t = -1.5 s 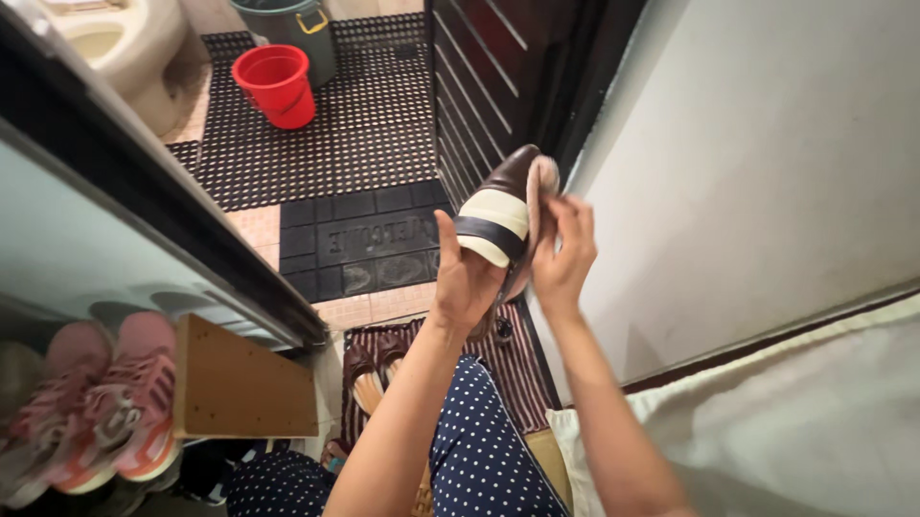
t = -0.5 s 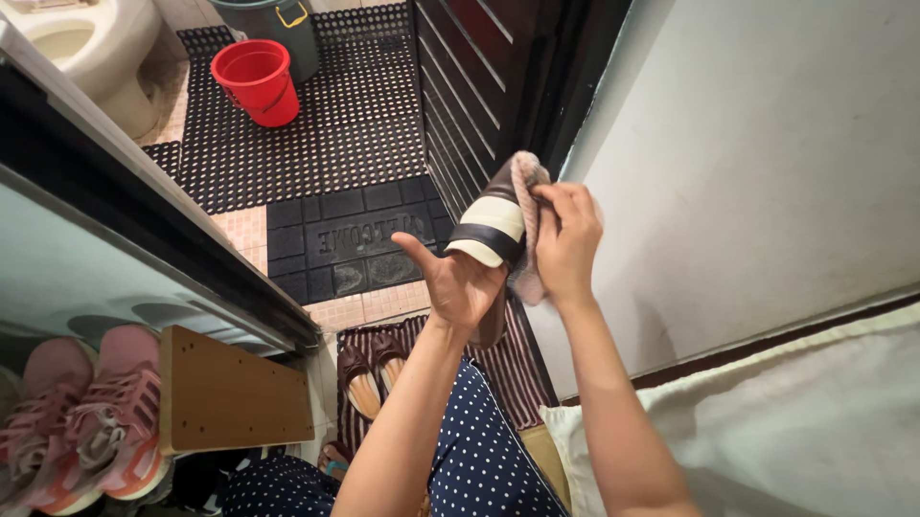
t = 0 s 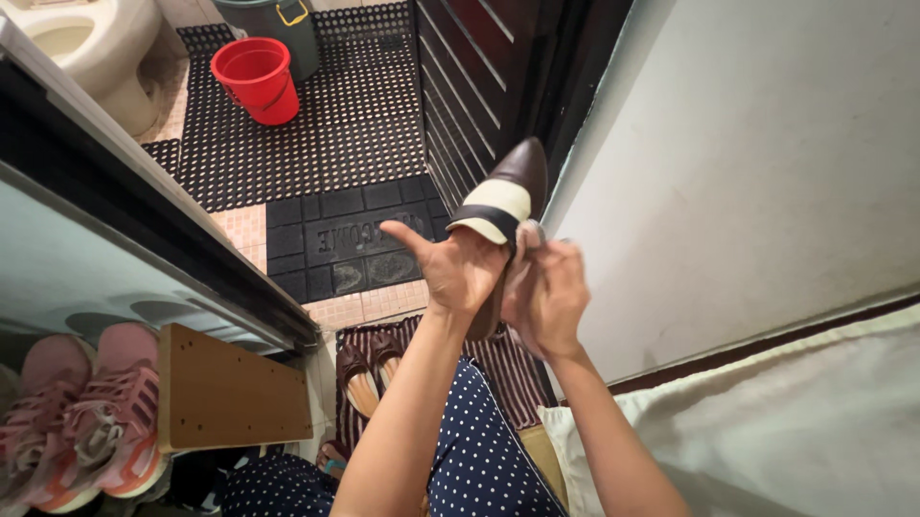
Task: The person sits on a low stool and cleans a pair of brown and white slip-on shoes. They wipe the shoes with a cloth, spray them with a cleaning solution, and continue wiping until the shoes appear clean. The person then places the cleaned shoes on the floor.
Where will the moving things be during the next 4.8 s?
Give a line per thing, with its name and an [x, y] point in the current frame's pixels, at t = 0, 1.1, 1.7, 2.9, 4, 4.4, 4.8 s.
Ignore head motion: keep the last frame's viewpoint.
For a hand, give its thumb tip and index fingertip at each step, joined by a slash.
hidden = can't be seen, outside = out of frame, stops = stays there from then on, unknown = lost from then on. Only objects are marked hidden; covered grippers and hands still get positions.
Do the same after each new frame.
brown and white slip-on shoe: [497, 213] [503, 199] [503, 221] [479, 231] [503, 283] [508, 276] [505, 268]
pale pink cloth: [522, 273] [519, 268] [526, 267] [518, 277] [493, 256] [494, 250] [491, 244]
left hand: [382, 229]/[493, 196] [443, 196]/[505, 184] [452, 222]/[499, 203] [500, 255]/[497, 235] [454, 232]/[506, 238] [467, 229]/[520, 227] [475, 235]/[518, 237]
right hand: [541, 261]/[535, 245] [530, 259]/[521, 245] [517, 264]/[538, 239] [527, 271]/[519, 256] [507, 280]/[497, 264] [513, 272]/[505, 258] [518, 266]/[512, 251]

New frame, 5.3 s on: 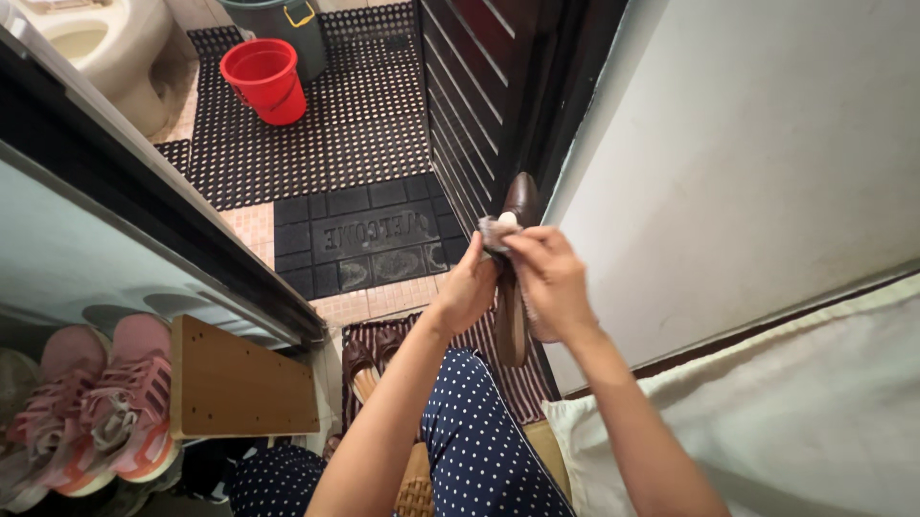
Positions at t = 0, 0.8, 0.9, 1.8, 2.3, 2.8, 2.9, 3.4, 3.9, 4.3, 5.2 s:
brown and white slip-on shoe: [510, 266] [498, 247] [497, 254] [466, 271] [485, 265] [506, 276] [504, 277] [469, 269] [440, 265] [444, 264] [456, 269]
pale pink cloth: [500, 237] [519, 254] [523, 276] [556, 256] [574, 269] [563, 303] [562, 304] [541, 254] [531, 237] [517, 246] [556, 261]
left hand: [473, 238]/[518, 238] [501, 256]/[511, 242] [507, 272]/[516, 258] [497, 298]/[505, 273] [494, 298]/[503, 272] [502, 302]/[515, 273] [418, 271]/[491, 265] [458, 265]/[484, 255] [502, 301]/[503, 256] [511, 317]/[508, 253] [486, 324]/[483, 265]
right hand: [523, 265]/[514, 250] [533, 250]/[523, 235] [537, 261]/[528, 247] [501, 262]/[483, 245] [593, 244]/[584, 231] [571, 255]/[571, 237] [571, 259]/[573, 236] [553, 247]/[552, 230] [507, 265]/[488, 252] [513, 268]/[498, 255] [575, 244]/[569, 232]

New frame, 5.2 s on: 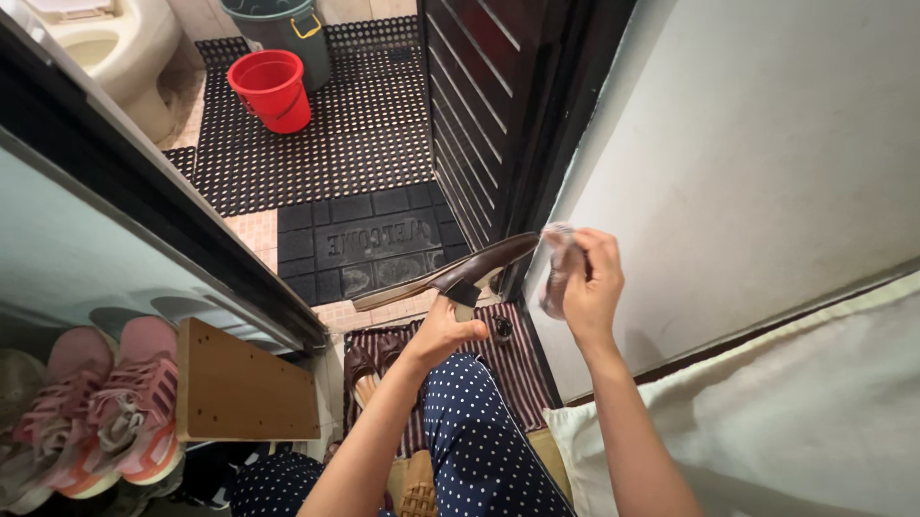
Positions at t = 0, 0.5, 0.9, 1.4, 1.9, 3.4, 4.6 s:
brown and white slip-on shoe: [457, 274] [446, 280] [446, 278] [442, 279] [438, 289] [453, 283] [450, 291]
pale pink cloth: [556, 267] [495, 265] [542, 272] [531, 271] [509, 257] [486, 331] [513, 302]
left hand: [487, 329]/[483, 271] [478, 308]/[489, 272] [471, 317]/[489, 266] [456, 310]/[488, 262] [415, 304]/[467, 266] [351, 309]/[449, 267] [344, 310]/[442, 264]
right hand: [575, 250]/[569, 239] [501, 286]/[490, 268] [502, 288]/[488, 266] [500, 294]/[478, 270] [486, 279]/[470, 255] [499, 278]/[494, 272] [546, 268]/[540, 264]

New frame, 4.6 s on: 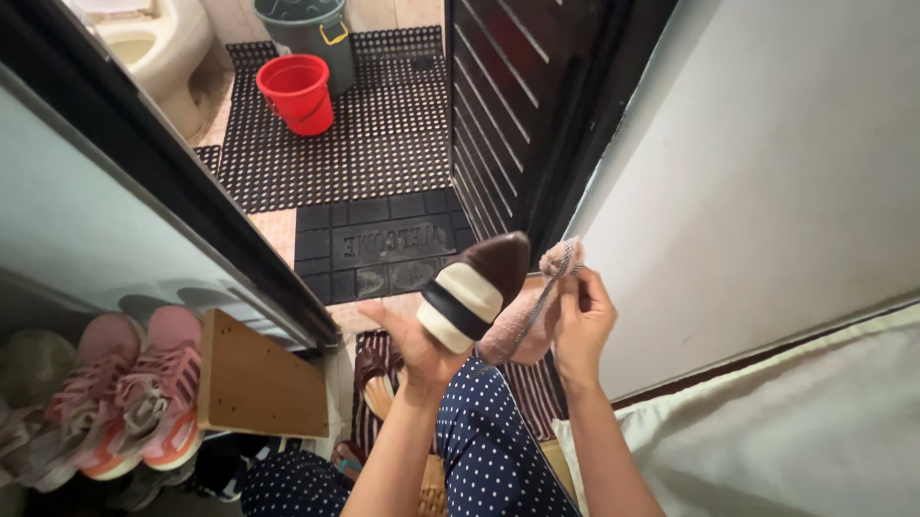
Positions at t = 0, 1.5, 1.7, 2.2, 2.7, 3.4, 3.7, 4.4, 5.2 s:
brown and white slip-on shoe: [470, 294] [438, 312] [439, 316] [439, 321] [426, 326] [417, 325] [415, 325] [430, 326] [407, 312]
pale pink cloth: [532, 309] [534, 313] [530, 314] [512, 315] [508, 321] [452, 286] [456, 296] [469, 309] [554, 421]
left hand: [366, 307]/[464, 267] [342, 310]/[431, 277] [343, 311]/[431, 281] [343, 314]/[433, 285] [322, 323]/[416, 292] [337, 325]/[431, 277] [346, 324]/[432, 278] [389, 315]/[450, 289] [358, 311]/[405, 306]
right hand: [567, 277]/[562, 273] [555, 297]/[555, 289] [552, 295]/[552, 282] [529, 299]/[529, 289] [524, 293]/[526, 283] [464, 317]/[446, 284] [457, 324]/[427, 297] [483, 294]/[464, 270] [550, 378]/[561, 382]

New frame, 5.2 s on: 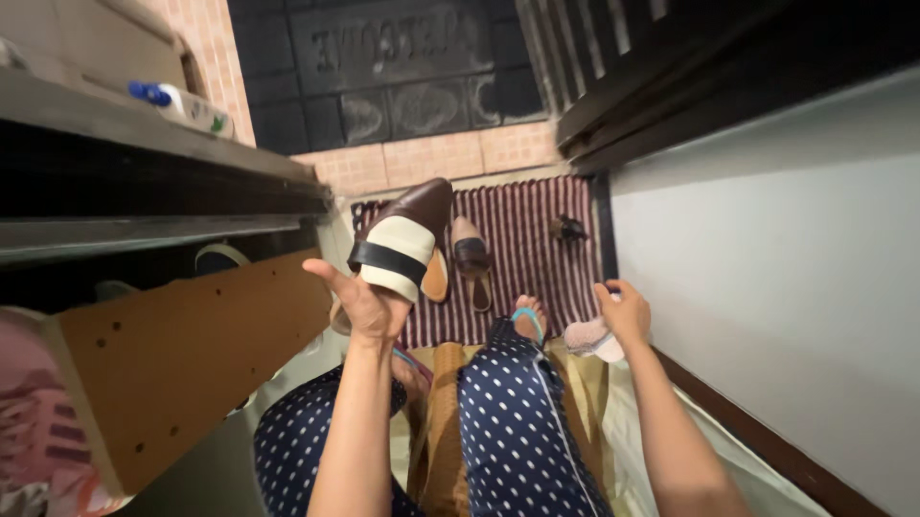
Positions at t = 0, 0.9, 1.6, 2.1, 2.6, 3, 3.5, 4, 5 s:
brown and white slip-on shoe: [398, 247] [415, 254] [433, 262] [446, 265] [460, 255] [472, 248] [477, 245] [467, 244] [459, 265]
pale pink cloth: [592, 337] [558, 236] [528, 269] [538, 263] [549, 249] [558, 248] [559, 254] [576, 230] [631, 324]
black spray bottle: [566, 230] [557, 218] [516, 242] [524, 246] [545, 263] [552, 261] [544, 261] [572, 262] [581, 351]
left hand: [307, 270]/[394, 222] [342, 262]/[409, 237] [356, 265]/[425, 245] [368, 257]/[439, 247] [385, 240]/[458, 235] [399, 231]/[472, 229] [403, 226]/[475, 226] [388, 230]/[465, 225] [354, 255]/[454, 230]
right hand: [597, 287]/[608, 287] [559, 226]/[567, 212] [513, 248]/[504, 226] [519, 255]/[509, 246] [532, 245]/[529, 233] [538, 240]/[543, 234] [523, 252]/[538, 242] [590, 250]/[574, 251] [575, 325]/[558, 275]

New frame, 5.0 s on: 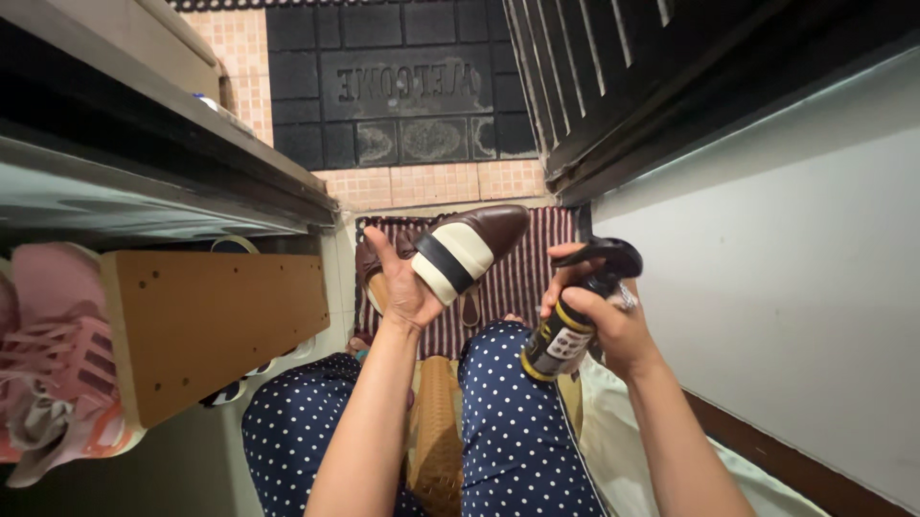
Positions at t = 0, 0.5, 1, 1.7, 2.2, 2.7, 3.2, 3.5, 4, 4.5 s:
brown and white slip-on shoe: [463, 251] [479, 232] [488, 230] [483, 227] [468, 241] [456, 245] [457, 250] [454, 258] [466, 280] [456, 323]
pale pink cloth: [621, 299] [615, 276] [611, 253] [587, 247] [559, 265] [546, 245] [548, 257] [545, 310] [608, 198] [535, 278]
black spray bottle: [575, 313] [596, 283] [594, 276] [570, 257] [562, 249] [558, 225] [555, 233] [555, 233] hidden hidden
left hand: [367, 233]/[460, 221] [387, 204]/[479, 201] [398, 198]/[488, 198] [405, 199]/[483, 202] [398, 222]/[466, 223] [387, 233]/[453, 231] [384, 237]/[452, 233] [377, 243]/[450, 235] [359, 275]/[464, 249] [338, 333]/[455, 272]
right hand: [570, 299]/[555, 255] [568, 248]/[562, 242] [570, 240]/[567, 238] [557, 230]/[553, 227] [555, 239]/[562, 241] [554, 235]/[563, 227] [557, 252]/[585, 241] [558, 283]/[569, 290] [608, 246]/[610, 231] [545, 279]/[545, 259]

